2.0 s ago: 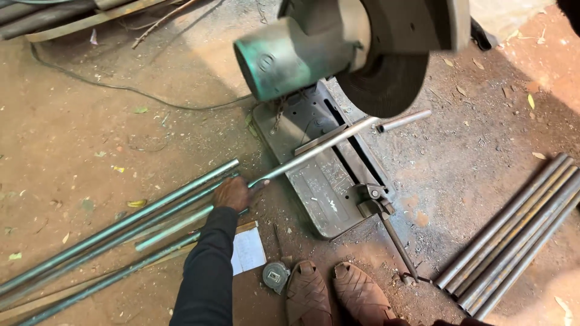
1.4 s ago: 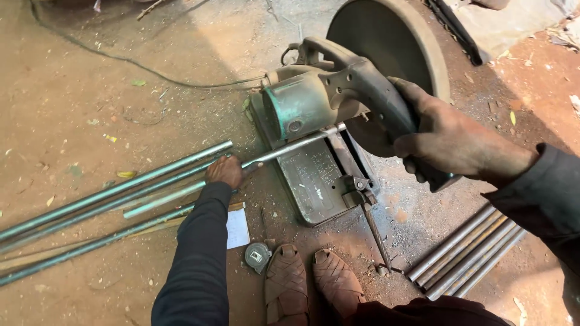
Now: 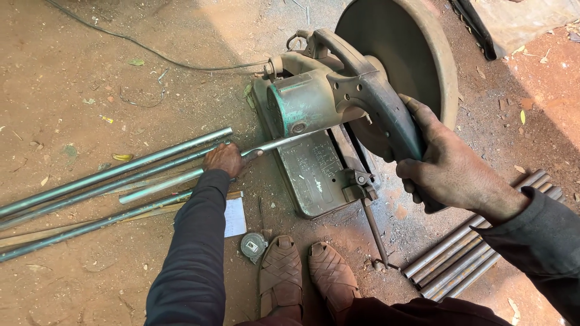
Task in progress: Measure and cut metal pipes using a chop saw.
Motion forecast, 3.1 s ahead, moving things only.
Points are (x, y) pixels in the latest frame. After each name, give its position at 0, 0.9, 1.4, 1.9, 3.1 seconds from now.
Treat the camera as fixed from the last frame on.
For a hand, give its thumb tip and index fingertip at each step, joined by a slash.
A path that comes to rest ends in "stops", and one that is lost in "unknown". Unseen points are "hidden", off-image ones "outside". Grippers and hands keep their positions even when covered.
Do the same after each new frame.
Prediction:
green chop saw: (344, 109) (344, 107) (343, 115) (346, 124) (330, 63)
shorter steel pipe: (246, 154) (247, 152) (248, 153) (249, 154) (262, 185)
left hand: (251, 157)/(236, 157) (254, 152)/(233, 152) (260, 151)/(236, 161) (254, 155)/(236, 157) (290, 169)/(276, 173)
right hand: (397, 169)/(403, 99) (396, 175)/(404, 108) (389, 187)/(396, 122) (385, 203)/(395, 142) (400, 221)/(391, 205)

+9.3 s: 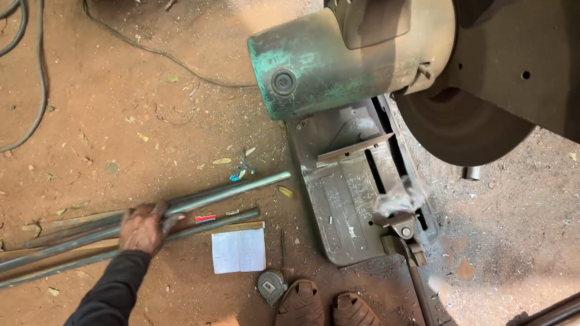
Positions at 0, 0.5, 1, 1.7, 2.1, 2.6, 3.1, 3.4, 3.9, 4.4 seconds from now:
long steel pipe: (150, 218) (226, 223) (209, 227) (198, 220) (201, 217) (206, 213) (192, 218) (199, 212) (220, 205) (219, 209)
left hand: (181, 218)/(168, 205) (291, 153)/(274, 136) (177, 243)/(160, 232) (175, 235)/(154, 222) (174, 236)/(153, 222) (178, 233)/(159, 217) (181, 230)/(163, 216) (182, 228)/(164, 214) (188, 223)/(168, 209) (221, 215)/(203, 200)

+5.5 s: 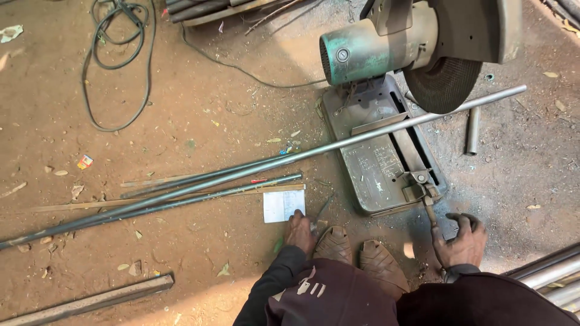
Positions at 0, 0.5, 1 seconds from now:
round tape measure: (316, 228) (338, 217) (349, 185)
left hand: (314, 232)/(311, 219) (332, 207)/(329, 199) (358, 215)/(353, 176)
right hand: (435, 226)/(451, 214) (350, 215)/(350, 199) (347, 201)/(351, 192)

